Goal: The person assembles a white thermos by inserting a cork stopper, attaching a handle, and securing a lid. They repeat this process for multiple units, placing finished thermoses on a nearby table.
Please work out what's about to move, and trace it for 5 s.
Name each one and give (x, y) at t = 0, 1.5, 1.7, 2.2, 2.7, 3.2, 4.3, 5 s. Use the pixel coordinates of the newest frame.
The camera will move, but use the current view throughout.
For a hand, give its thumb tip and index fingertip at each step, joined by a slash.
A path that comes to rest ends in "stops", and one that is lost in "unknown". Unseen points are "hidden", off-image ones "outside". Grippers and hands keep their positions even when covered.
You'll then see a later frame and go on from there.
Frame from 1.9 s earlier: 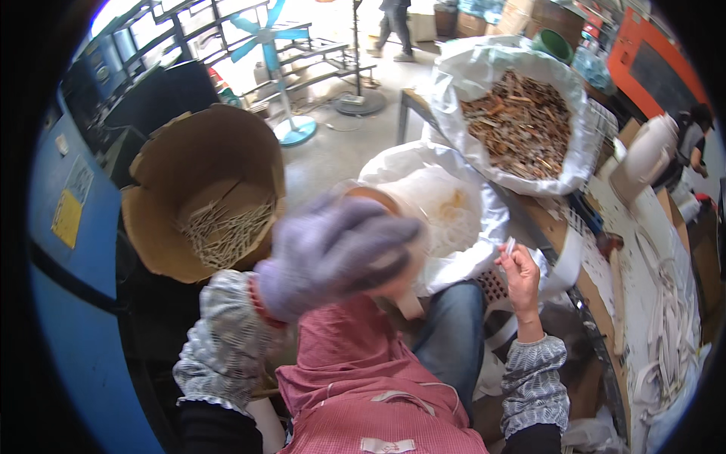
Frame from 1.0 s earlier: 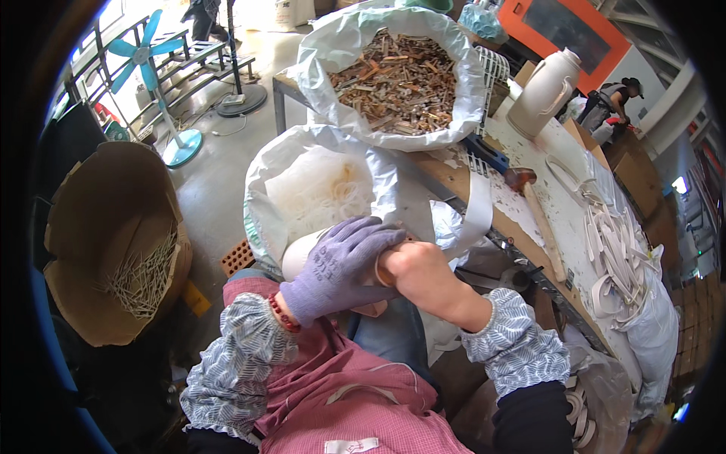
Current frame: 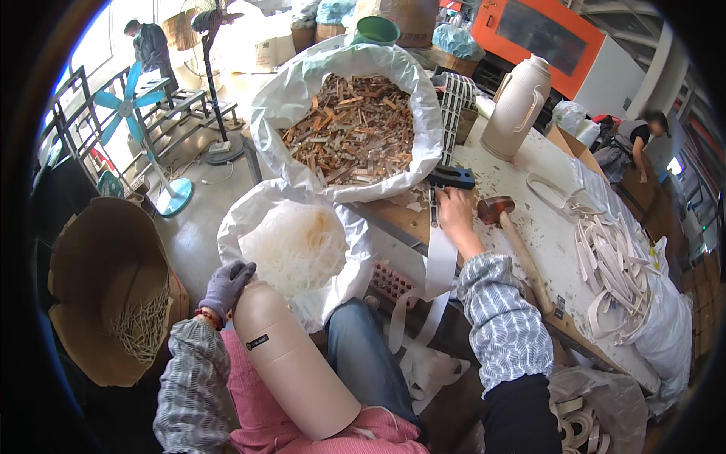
pale pink thermos body: (293, 361) (273, 380) (293, 395) (301, 412) (307, 415) (316, 412) (293, 404) (268, 412)
small copper trim strip: hidden hidden (370, 137) (278, 359) (274, 369) (286, 365) hidden hidden
small copper trim strip: hidden hidden hidden hidden hidden hidden (311, 211) (283, 399)
left hand: (252, 266)/(248, 274) (230, 375)/(222, 355) (269, 374)/(273, 348) (279, 374)/(273, 348) (275, 384)/(280, 362) (286, 379)/(290, 366) (266, 384)/(267, 367) (269, 414)/(250, 390)
right hand: (440, 200)/(438, 192) (353, 157)/(354, 153) (374, 139)/(382, 135) (282, 359)/(283, 354) (292, 368)/(281, 360) (303, 367)/(292, 358) (327, 211)/(318, 204) (296, 405)/(282, 397)

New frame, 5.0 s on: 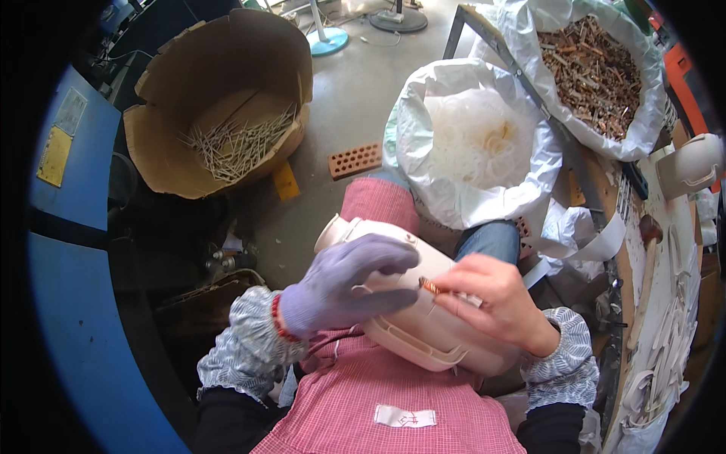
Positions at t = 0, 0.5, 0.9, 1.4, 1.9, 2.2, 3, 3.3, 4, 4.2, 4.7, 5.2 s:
pale pink thermos body: (414, 297) (421, 284) (431, 282) (528, 280) (557, 251) (560, 254) (500, 221) (481, 189) (335, 179) (357, 183) (410, 223) (359, 216)
small copper trim strip: (432, 287) (410, 330) (425, 307) (557, 250) (614, 215) (597, 202) (546, 167) (511, 126) (288, 120) (316, 117) (391, 158) hidden
wooden-handled mallet: (649, 259) (649, 259) (649, 259) (649, 259) (652, 228) (644, 245) (646, 258) stops
round pink thermos base cap: hidden hidden hidden hidden hidden hidden (555, 443) (594, 423) (407, 351) (487, 288) (552, 257) hidden
left hand: (407, 298)/(413, 261) (376, 342)/(400, 313) (395, 332)/(415, 299) (514, 190)/(519, 181) (569, 143)/(554, 151) (571, 150)/(566, 153) (475, 121)/(481, 135) (419, 102)/(431, 121) (218, 187)/(236, 184) (237, 180)/(256, 179) (322, 205)/(329, 200) (284, 167)/(294, 123)
right hand: (441, 300)/(435, 284) (423, 346)/(421, 332) (422, 342)/(428, 307) (619, 245)/(623, 232) (638, 214)/(642, 211) (633, 233)/(633, 227) (559, 433)/(563, 448) (587, 440)/(603, 433) (450, 386)/(424, 329) (501, 305)/(500, 270) (509, 308)/(540, 282) (480, 232)/(465, 231)

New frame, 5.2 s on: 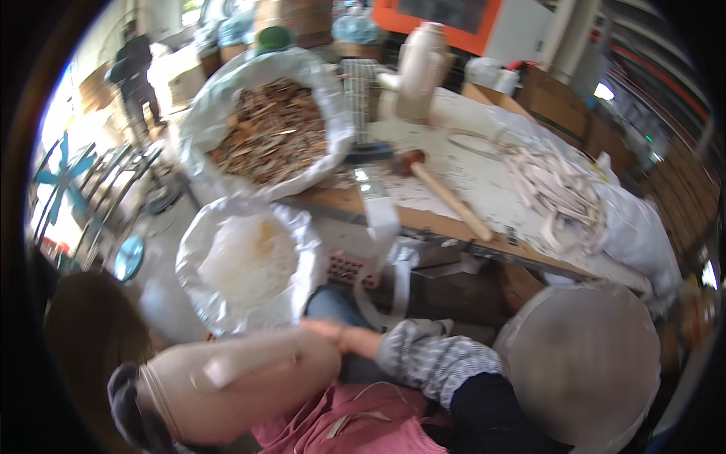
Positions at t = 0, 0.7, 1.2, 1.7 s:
pale pink thermos body: (236, 384) (264, 374) (317, 403) (317, 403)
curved pink carrying handle: hidden hidden (326, 258) (248, 325)
left hand: (148, 398)/(134, 374) (290, 425)/(269, 409) (285, 358)/(280, 342) (264, 396)/(266, 396)
right hand: (307, 320)/(300, 329) (553, 250)/(555, 233) (352, 329)/(337, 311) (307, 364)/(292, 352)

